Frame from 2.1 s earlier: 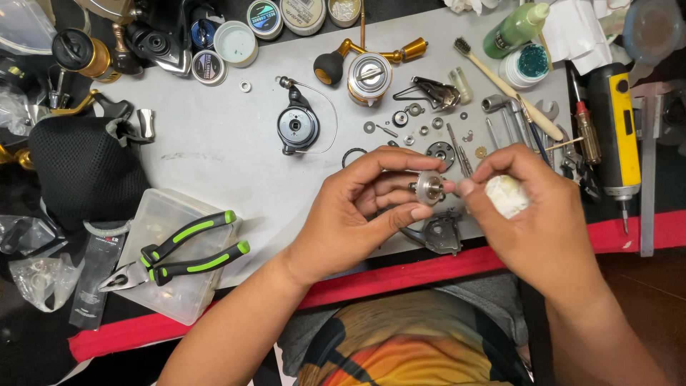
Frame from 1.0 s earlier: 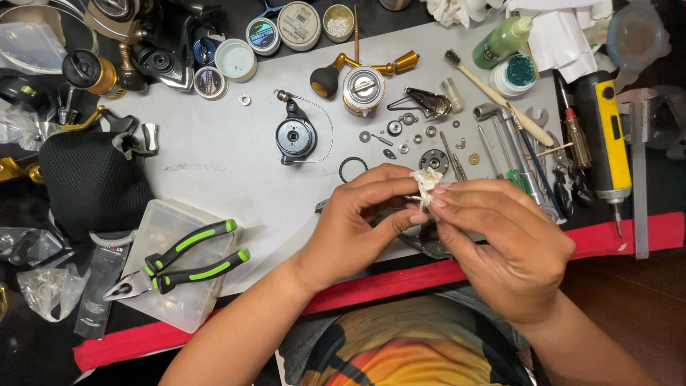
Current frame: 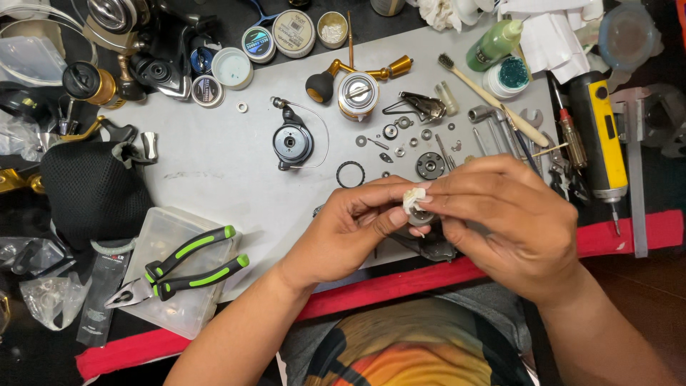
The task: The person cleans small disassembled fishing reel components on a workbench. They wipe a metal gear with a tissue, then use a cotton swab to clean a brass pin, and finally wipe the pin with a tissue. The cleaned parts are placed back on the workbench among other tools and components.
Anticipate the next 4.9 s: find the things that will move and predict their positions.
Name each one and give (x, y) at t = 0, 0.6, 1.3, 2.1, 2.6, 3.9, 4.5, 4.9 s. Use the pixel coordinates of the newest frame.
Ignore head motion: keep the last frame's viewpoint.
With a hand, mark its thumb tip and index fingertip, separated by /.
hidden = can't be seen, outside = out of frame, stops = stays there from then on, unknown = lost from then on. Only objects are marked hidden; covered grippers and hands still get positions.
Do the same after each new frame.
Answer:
silver metal gear with shaft: (419, 212) (420, 199) (417, 196) (425, 204) (421, 207) (426, 209) (424, 226) (420, 216)
crumpled grease-stained white tissue: (415, 198) (449, 216) (472, 224) (467, 210) (426, 197) (439, 224) (429, 241) (430, 232)
left hand: (404, 216)/(430, 193) (419, 219)/(422, 180) (416, 221)/(405, 184) (421, 221)/(424, 187) (416, 218)/(428, 185) (414, 214)/(442, 189) (412, 221)/(443, 202) (413, 223)/(443, 190)
right hand: (430, 209)/(423, 199) (435, 216)/(446, 223) (468, 211)/(468, 199) (473, 209)/(475, 200) (443, 214)/(433, 202) (446, 219)/(446, 204) (446, 240)/(437, 218) (439, 223)/(434, 204)

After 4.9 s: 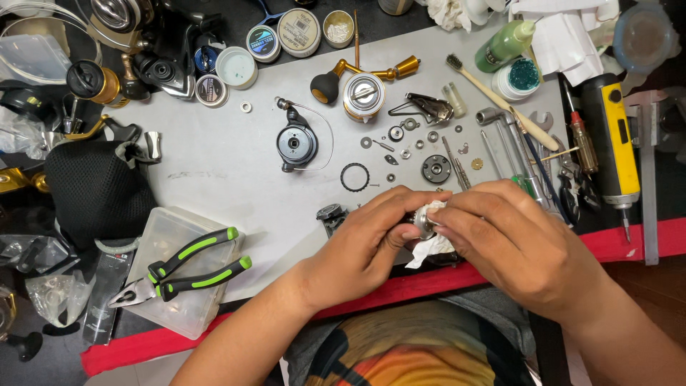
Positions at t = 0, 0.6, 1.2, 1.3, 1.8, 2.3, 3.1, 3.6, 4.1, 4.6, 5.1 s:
silver metal gear with shaft: (422, 222) (425, 217) (435, 208) (434, 202) (429, 210) (426, 205) (429, 210) (426, 206) (438, 207) (418, 207) (405, 198)
crumpled grease-stained white tissue: (432, 238) (438, 237) (434, 256) (447, 254) (474, 233) (438, 223) (449, 243) (448, 238) (467, 248) (459, 264) (498, 248)
left hand: (415, 229)/(446, 195) (427, 233)/(439, 187) (417, 224)/(433, 195) (411, 220)/(428, 191) (416, 222)/(437, 187) (419, 222)/(427, 172) (419, 209)/(422, 198) (416, 206)/(416, 197) (432, 228)/(435, 181) (417, 225)/(422, 186) (393, 213)/(421, 172)
right hand: (441, 229)/(437, 209) (440, 217)/(446, 203) (442, 225)/(438, 207) (444, 221)/(437, 212) (494, 212)/(495, 202) (441, 223)/(446, 201) (442, 220)/(450, 209) (439, 215)/(437, 197) (452, 206)/(454, 205) (439, 232)/(439, 226) (495, 215)/(497, 208)

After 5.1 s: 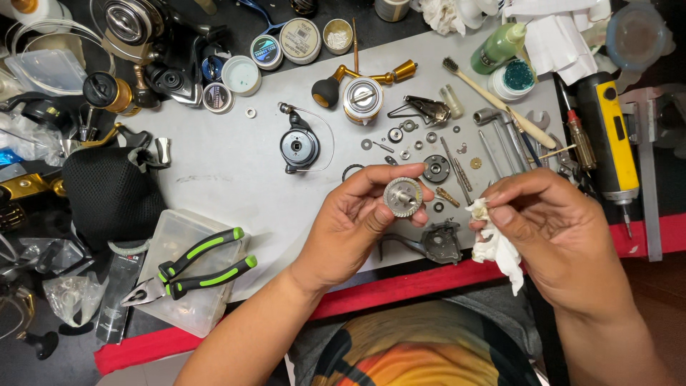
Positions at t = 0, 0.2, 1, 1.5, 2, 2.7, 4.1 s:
silver metal gear with shaft: (403, 196) (407, 196) (421, 208) (409, 212) (426, 225) (421, 223) (432, 232)
crumpled grease-stained white tissue: (496, 244) (488, 246) (496, 257) (502, 244) (485, 239) (431, 214) (469, 257)
left hand: (391, 210)/(419, 171) (393, 208)/(424, 169) (410, 221)/(430, 190) (398, 231)/(409, 195) (410, 234)/(434, 209) (413, 224)/(428, 213) (430, 238)/(432, 214)
right hand: (493, 213)/(495, 205) (482, 217)/(472, 204) (472, 242)/(478, 232) (469, 231)/(482, 217) (442, 237)/(456, 218) (438, 235)/(432, 213) (452, 239)/(446, 218)

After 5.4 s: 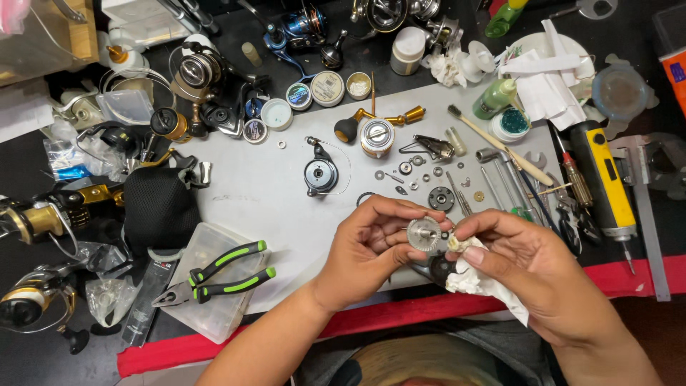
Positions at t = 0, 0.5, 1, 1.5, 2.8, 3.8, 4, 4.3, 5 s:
silver metal gear with shaft: (424, 234) (413, 219) (423, 224) (428, 220) (432, 236) (430, 231) (432, 230) (429, 230) (426, 226)
crumpled grease-stained white tissue: (479, 279) (480, 251) (477, 236) (443, 218) (450, 275) (500, 280) (472, 248) (448, 239) (470, 246)
left hand: (423, 256)/(417, 219) (410, 240)/(409, 206) (421, 243)/(423, 207) (430, 239)/(436, 209) (435, 249)/(440, 219) (421, 241)/(436, 212) (422, 242)/(437, 211) (421, 236)/(437, 207) (428, 240)/(429, 210)
right hand: (466, 256)/(458, 238) (475, 230)/(478, 217) (484, 231)/(492, 224) (452, 259)/(446, 238) (440, 249)/(441, 233) (500, 248)/(495, 241) (479, 247)/(478, 227) (452, 230)/(438, 217) (439, 233)/(443, 232)

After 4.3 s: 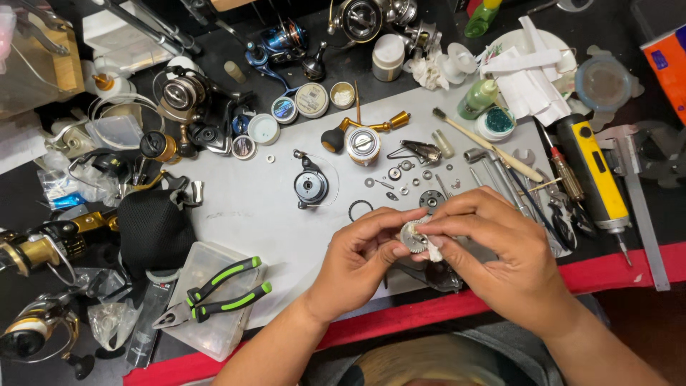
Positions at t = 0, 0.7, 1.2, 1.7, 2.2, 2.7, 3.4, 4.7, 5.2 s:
silver metal gear with shaft: (414, 237) (411, 233) (406, 224) (419, 237) (427, 248) (419, 247) (414, 246) (413, 250) (419, 241)
crumpled grease-stained white tissue: (432, 246) (457, 251) (454, 241) (435, 236) (449, 260) (468, 262) (447, 252) (416, 242) (449, 263)
left hand: (406, 244)/(421, 213) (414, 247)/(414, 217) (414, 242)/(408, 203) (424, 256)/(427, 221) (425, 265)/(433, 233) (421, 261)/(427, 229) (405, 250)/(431, 225) (406, 249)/(428, 231) (421, 253)/(424, 224)
right hand: (435, 236)/(421, 224) (425, 239)/(430, 237) (452, 233)/(453, 221) (436, 251)/(437, 243) (441, 265)/(446, 260) (465, 240)/(464, 229) (432, 247)/(427, 233) (425, 265)/(417, 242) (426, 257)/(426, 236)

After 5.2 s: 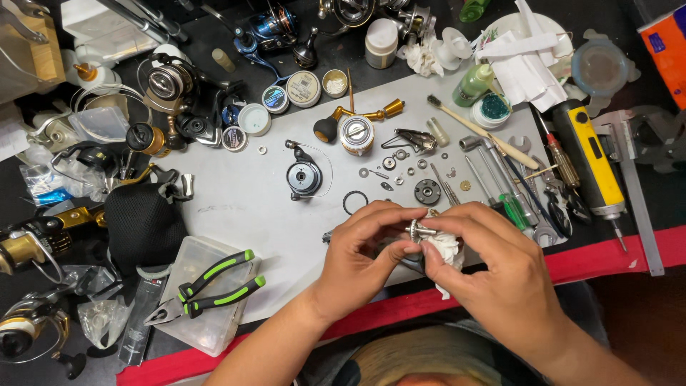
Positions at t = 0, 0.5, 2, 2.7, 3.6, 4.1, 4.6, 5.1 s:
silver metal gear with shaft: (416, 231) (416, 235) (407, 219) (412, 230) (421, 244) (429, 250) (417, 242) (417, 244)
crumpled grease-stained white tissue: (446, 252) (466, 273) (471, 223) (423, 225) (439, 277) (463, 271) (431, 271) (417, 289)
left hand: (418, 242)/(421, 213) (414, 245)/(419, 218) (410, 235)/(406, 202) (408, 241)/(417, 213) (420, 261)/(425, 230) (429, 273)/(429, 234) (423, 257)/(422, 222) (419, 268)/(415, 224)
right hand: (423, 246)/(422, 225) (452, 250)/(448, 231) (481, 220)/(496, 204) (435, 250)/(428, 234) (440, 256)/(450, 253) (461, 234)/(467, 235) (433, 256)/(434, 248) (429, 262)/(434, 243)

